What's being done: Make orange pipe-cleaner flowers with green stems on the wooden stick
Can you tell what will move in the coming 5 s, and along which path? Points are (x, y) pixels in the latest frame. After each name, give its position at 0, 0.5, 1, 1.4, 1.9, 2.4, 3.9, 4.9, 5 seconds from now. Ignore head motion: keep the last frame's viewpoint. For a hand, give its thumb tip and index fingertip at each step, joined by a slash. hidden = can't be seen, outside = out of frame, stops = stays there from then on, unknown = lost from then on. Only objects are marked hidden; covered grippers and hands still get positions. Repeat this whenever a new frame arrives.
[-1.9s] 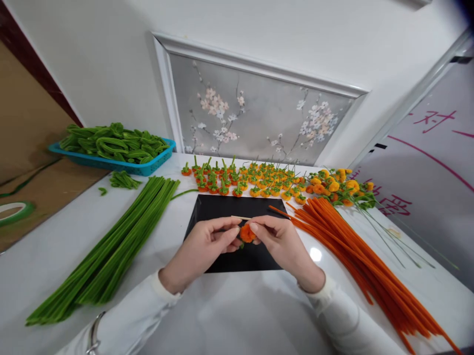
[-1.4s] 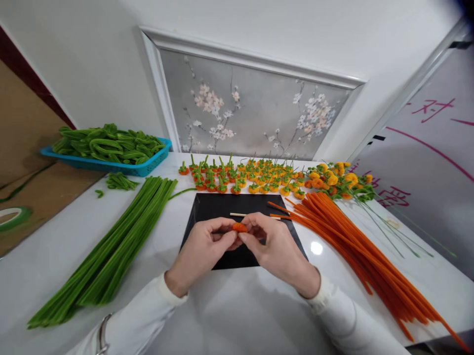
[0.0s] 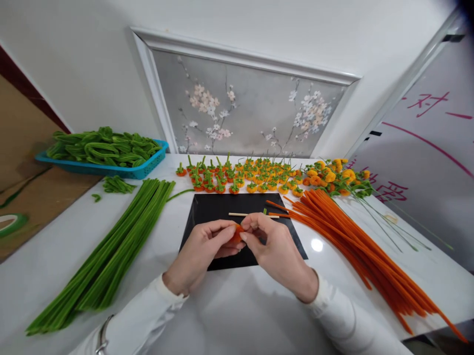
orange pipe-cleaner flower with green stem: (237, 234) (238, 234) (229, 228) (229, 229) (238, 227) (243, 236) (239, 244) (238, 235) (240, 238)
left hand: (241, 227)/(246, 229) (235, 220)/(245, 231) (230, 221)/(233, 221) (233, 225)/(235, 222) (241, 228)/(244, 220) (243, 236)/(251, 234) (243, 236)/(246, 240) (233, 237)/(243, 233) (234, 241)/(245, 237)
right hand: (246, 234)/(242, 228) (247, 227)/(243, 225) (253, 229)/(244, 226) (253, 230)/(240, 230) (248, 235)/(248, 238) (253, 232)/(247, 245) (245, 239)/(240, 245) (245, 232)/(247, 245) (242, 236)/(245, 251)

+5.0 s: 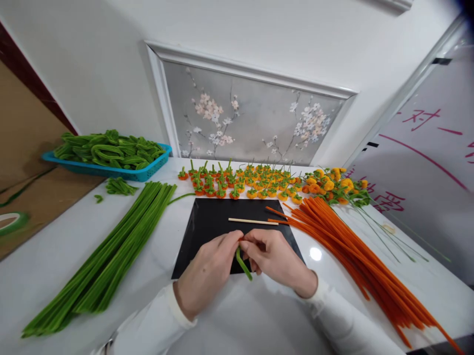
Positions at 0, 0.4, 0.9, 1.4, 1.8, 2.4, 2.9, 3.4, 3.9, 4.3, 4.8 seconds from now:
orange pipe-cleaner flower with green stem: (241, 244) (238, 251) (243, 245) (242, 241) (243, 240) (243, 241) (245, 244) (241, 247) (241, 227) (248, 228) (247, 232)
left hand: (235, 246)/(246, 242) (238, 241)/(246, 247) (245, 244)/(249, 239) (240, 239)/(245, 237) (239, 240)/(244, 239) (239, 240)/(243, 240) (239, 242)/(247, 245) (244, 240)/(242, 247) (238, 228)/(241, 227) (243, 230)/(247, 230) (246, 230)/(247, 230)
right hand: (243, 242)/(246, 256) (249, 249)/(240, 253) (252, 234)/(248, 237) (243, 251)/(245, 244) (246, 249)/(245, 243) (250, 241)/(242, 239) (254, 240)/(246, 243) (248, 238)/(243, 245) (251, 220)/(248, 224) (255, 228)/(251, 234) (253, 224)/(247, 223)

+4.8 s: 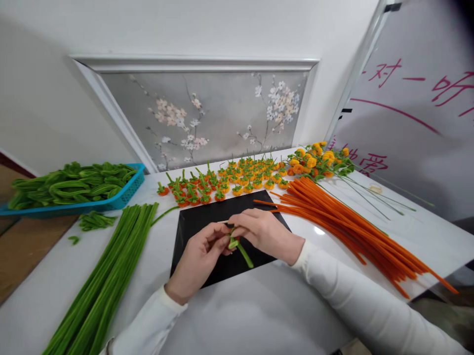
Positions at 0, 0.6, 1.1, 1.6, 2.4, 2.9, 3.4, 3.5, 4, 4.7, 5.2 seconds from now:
orange pipe-cleaner flower with green stem: (232, 238) (232, 237) (230, 232) (229, 235) (232, 239) (231, 261) (233, 244) (233, 249) (228, 238) (231, 243) (230, 251)
left hand: (230, 236)/(232, 235) (231, 240)/(233, 233) (229, 236)/(228, 223) (227, 234)/(228, 231) (229, 240)/(235, 241) (235, 247)/(237, 256) (229, 243)/(235, 246) (231, 243)/(235, 246) (224, 233)/(227, 239) (231, 241)/(231, 243) (232, 243)/(233, 247)
right hand: (236, 228)/(231, 228) (235, 231)/(238, 236) (240, 223)/(239, 228) (237, 243)/(235, 231) (235, 239)/(237, 242) (238, 249)/(231, 256) (239, 243)/(241, 254) (242, 244)/(241, 252) (237, 241)/(242, 239) (234, 250)/(233, 239) (232, 243)/(232, 246)

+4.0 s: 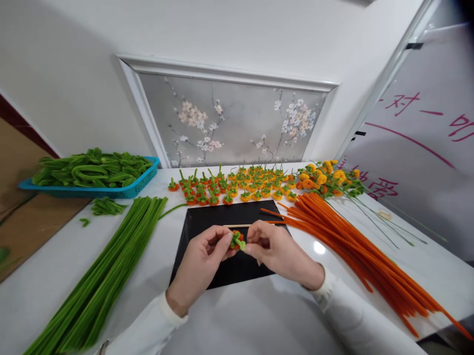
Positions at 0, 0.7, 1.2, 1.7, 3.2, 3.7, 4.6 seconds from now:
orange pipe-cleaner flower with green stem: (237, 240) (240, 245) (238, 254) (239, 254) (241, 246) (240, 241) (235, 242)
left hand: (235, 235)/(236, 241) (241, 244)/(239, 245) (242, 246)/(241, 250) (243, 245)/(239, 249) (237, 242)/(241, 244) (237, 239)/(237, 238) (231, 233)/(237, 233)
right hand: (246, 245)/(250, 243) (243, 253)/(242, 242) (241, 246)/(240, 248) (244, 248)/(242, 250) (250, 241)/(246, 243) (240, 251)/(242, 235) (246, 247)/(241, 230)

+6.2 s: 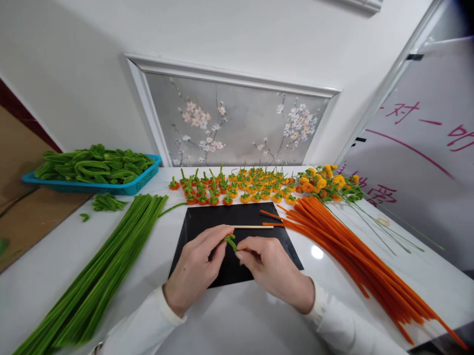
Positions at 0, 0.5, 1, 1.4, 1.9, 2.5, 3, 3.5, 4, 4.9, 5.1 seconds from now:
orange pipe-cleaner flower with green stem: (230, 239) (234, 234) (239, 249) (229, 241) (236, 240) (236, 244) (243, 247) (239, 243) (239, 245) (234, 240) (236, 240)
left hand: (223, 241)/(237, 228) (226, 244)/(233, 222) (241, 253)/(246, 255) (234, 245)/(235, 251) (238, 246)/(238, 252) (231, 249)/(239, 241) (233, 252)/(246, 243) (235, 254)/(242, 237) (233, 250)/(240, 240) (238, 251)/(243, 234) (235, 250)/(240, 232)
right hand: (239, 253)/(234, 259) (234, 244)/(235, 263) (231, 253)/(226, 268) (230, 260)/(231, 275) (240, 249)/(237, 239) (242, 249)/(237, 247) (244, 252)/(245, 249) (245, 254)/(245, 230) (243, 253)/(241, 240) (248, 251)/(232, 246) (253, 236)/(246, 225)

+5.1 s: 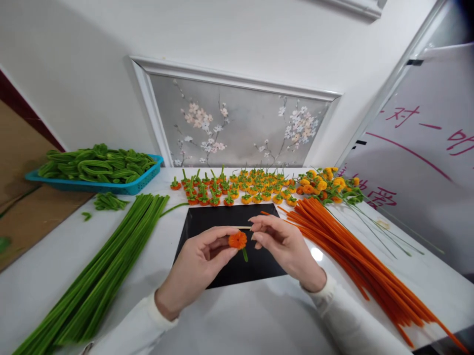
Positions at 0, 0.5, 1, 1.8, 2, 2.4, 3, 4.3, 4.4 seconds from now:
left hand: (236, 250)/(241, 232) (236, 245)/(237, 229) (238, 241)/(241, 241) (238, 243)/(243, 237) (238, 246)/(242, 238) (238, 248)/(244, 243) (237, 242)/(241, 238) (241, 252)/(243, 233) (241, 253)/(244, 234)
right hand: (254, 237)/(247, 226) (245, 241)/(246, 238) (241, 248)/(237, 240) (242, 242)/(240, 239) (241, 246)/(236, 245) (239, 243)/(241, 249) (241, 246)/(239, 243) (243, 249)/(243, 242) (243, 250)/(244, 243)

